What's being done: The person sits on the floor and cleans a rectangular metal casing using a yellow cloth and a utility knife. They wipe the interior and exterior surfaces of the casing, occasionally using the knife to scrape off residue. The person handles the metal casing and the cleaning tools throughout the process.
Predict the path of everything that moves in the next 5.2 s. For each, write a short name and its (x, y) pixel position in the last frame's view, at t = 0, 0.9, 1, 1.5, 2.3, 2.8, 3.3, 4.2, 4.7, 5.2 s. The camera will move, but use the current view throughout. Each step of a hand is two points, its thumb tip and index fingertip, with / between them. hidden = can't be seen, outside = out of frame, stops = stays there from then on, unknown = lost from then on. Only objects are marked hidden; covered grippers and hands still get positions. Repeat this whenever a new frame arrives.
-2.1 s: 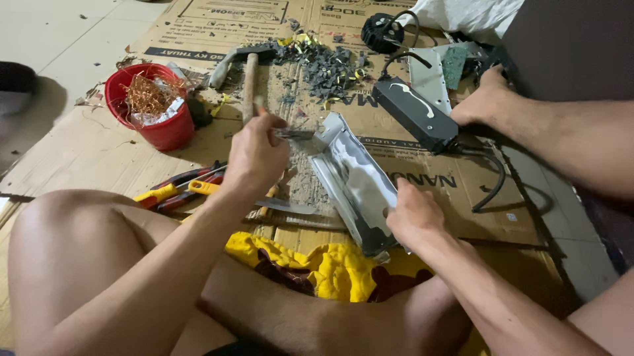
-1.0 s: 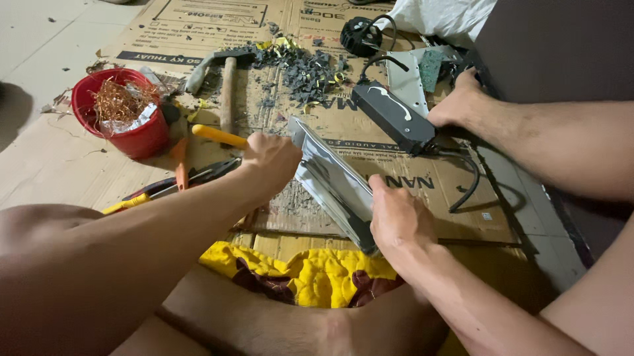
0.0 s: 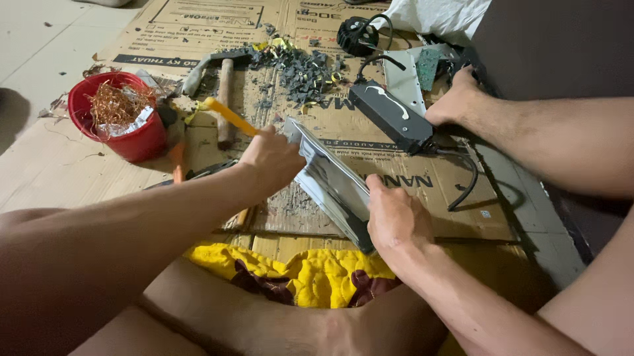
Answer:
yellow-handled kitchen knife: (263, 138) (243, 153) (243, 153) (257, 157) (279, 181) (279, 179) (290, 189) (292, 199) (279, 193) (275, 217)
left hand: (286, 162)/(286, 168) (279, 166)/(278, 170) (281, 164)/(278, 169) (283, 160)/(282, 167) (309, 189)/(306, 194) (310, 183)/(306, 191) (325, 203)/(318, 198) (322, 206)/(322, 214) (309, 195)/(309, 201) (309, 219)/(307, 225)
right hand: (385, 219)/(378, 203) (380, 211)/(374, 191) (384, 217)/(372, 192) (380, 212)/(372, 191) (380, 208)/(374, 188) (379, 199)/(374, 190) (386, 201)/(376, 191) (384, 213)/(373, 194) (377, 208)/(372, 192) (365, 200)/(369, 190)

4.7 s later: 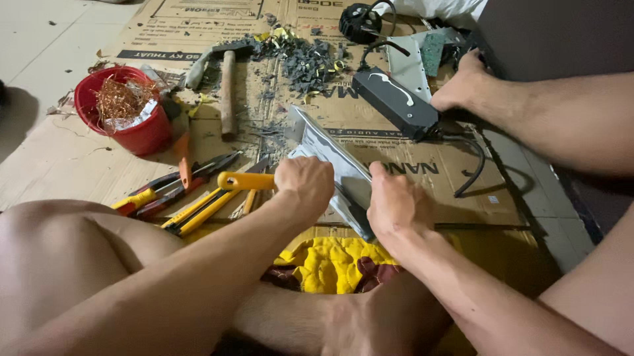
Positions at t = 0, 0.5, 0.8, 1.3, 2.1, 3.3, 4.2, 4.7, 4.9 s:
yellow-handled kitchen knife: (283, 182) (280, 205) (278, 195) (276, 188) (279, 196) (262, 187) (282, 177) stops
left hand: (313, 184)/(313, 191) (314, 208)/(312, 214) (313, 198)/(311, 206) (306, 194)/(307, 204) (313, 199)/(312, 210) (299, 189)/(294, 196) (321, 176)/(316, 185) (320, 175)/(314, 186) (314, 174)/(310, 183)
right hand: (382, 196)/(377, 179) (369, 188)/(373, 178) (368, 199)/(369, 181) (372, 202)/(369, 179) (374, 200)/(373, 182) (372, 202)/(371, 179) (377, 191)/(373, 181) (374, 172)/(371, 186) (372, 179)/(375, 183)

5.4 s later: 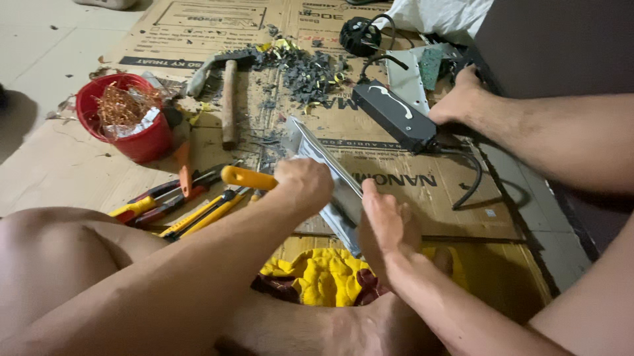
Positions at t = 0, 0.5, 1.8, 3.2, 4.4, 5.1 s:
rectangular metal casing: (335, 185) (329, 185) (327, 184) (336, 183) (338, 175) (335, 168)
yellow-handled kitchen knife: (283, 185) (272, 178) (272, 154) (294, 169) (182, 183) (176, 192)
left hand: (311, 181)/(309, 190) (297, 190)/(297, 201) (307, 189)/(298, 191) (314, 198)/(318, 197) (239, 182)/(241, 177) (264, 217)/(254, 214)
right hand: (375, 206)/(376, 188) (369, 217)/(368, 189) (370, 214)/(369, 189) (370, 220)/(369, 189) (386, 199)/(377, 181) (382, 203)/(356, 186)

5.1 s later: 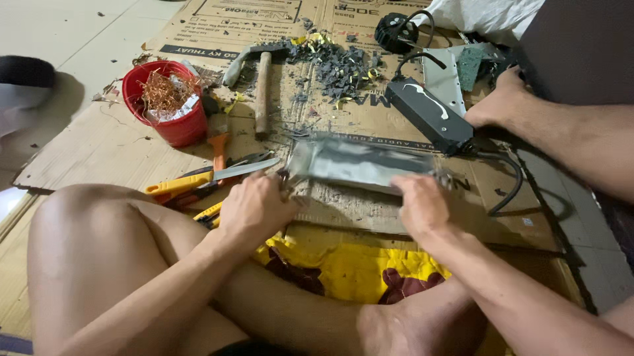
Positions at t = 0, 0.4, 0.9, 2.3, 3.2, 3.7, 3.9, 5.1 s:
rectangular metal casing: (365, 164) (365, 164) (379, 169) (404, 188) (400, 189) stops
left hand: (293, 208)/(283, 204) (275, 189)/(266, 196) (279, 183)/(276, 181) (330, 235)/(339, 223) (344, 241)/(337, 244) (333, 223)/(326, 224) (335, 227)/(333, 226) (343, 231)/(338, 236)
right hand: (410, 204)/(384, 185) (366, 189)/(367, 226) (382, 185)/(389, 193) (360, 205)/(367, 223) (356, 206)/(368, 227) (353, 207)/(367, 225) (358, 204)/(370, 222) (358, 215)/(358, 228)

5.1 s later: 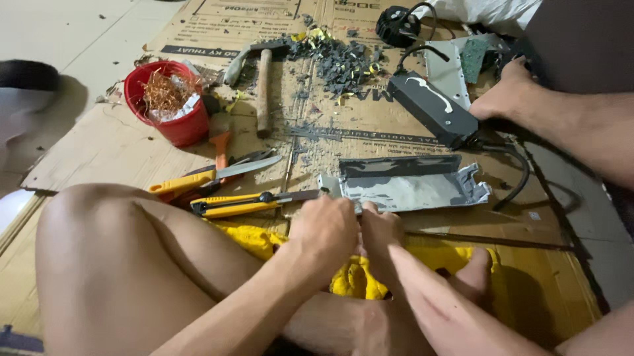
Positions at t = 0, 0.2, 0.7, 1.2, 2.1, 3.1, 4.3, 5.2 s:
rectangular metal casing: (402, 185) (403, 187) (403, 186) (386, 174) (365, 168) stops
left hand: (347, 227)/(342, 233) (344, 220)/(342, 228) (342, 225)/(341, 232) (341, 231)/(341, 232) (384, 220)/(381, 218) (379, 212)/(357, 224) (367, 236)/(363, 236) (364, 226)/(364, 236)
right hand: (362, 211)/(363, 225) (358, 208)/(365, 222) (355, 209)/(366, 229) (379, 206)/(396, 208) (387, 198)/(388, 203) (370, 212)/(394, 208) (388, 186)/(390, 203) (389, 194)/(386, 213)

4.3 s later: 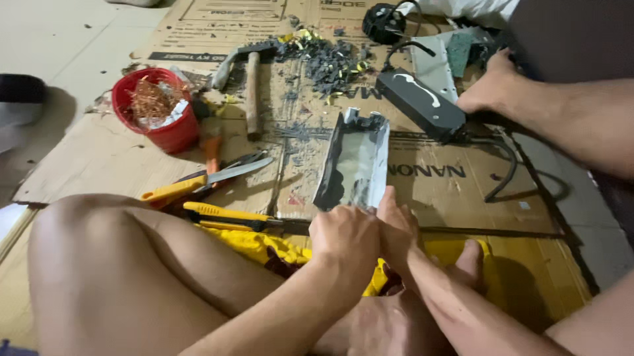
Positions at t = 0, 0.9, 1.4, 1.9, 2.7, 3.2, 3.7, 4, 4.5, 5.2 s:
left hand: (360, 234)/(357, 234) (356, 224)/(356, 234) (360, 223)/(352, 232) (365, 217)/(352, 228) (362, 230)/(361, 231) (359, 219)/(355, 226) (376, 215)/(361, 227) (384, 213)/(362, 231) (389, 199)/(369, 221) (375, 214)/(368, 224)
right hand: (378, 183)/(382, 199) (379, 191)/(378, 210) (384, 182)/(383, 205) (378, 183)/(367, 214) (384, 191)/(382, 212) (365, 186)/(373, 208) (382, 185)/(374, 211) (373, 190)/(372, 212) (366, 200)/(377, 213) (377, 200)/(390, 202)

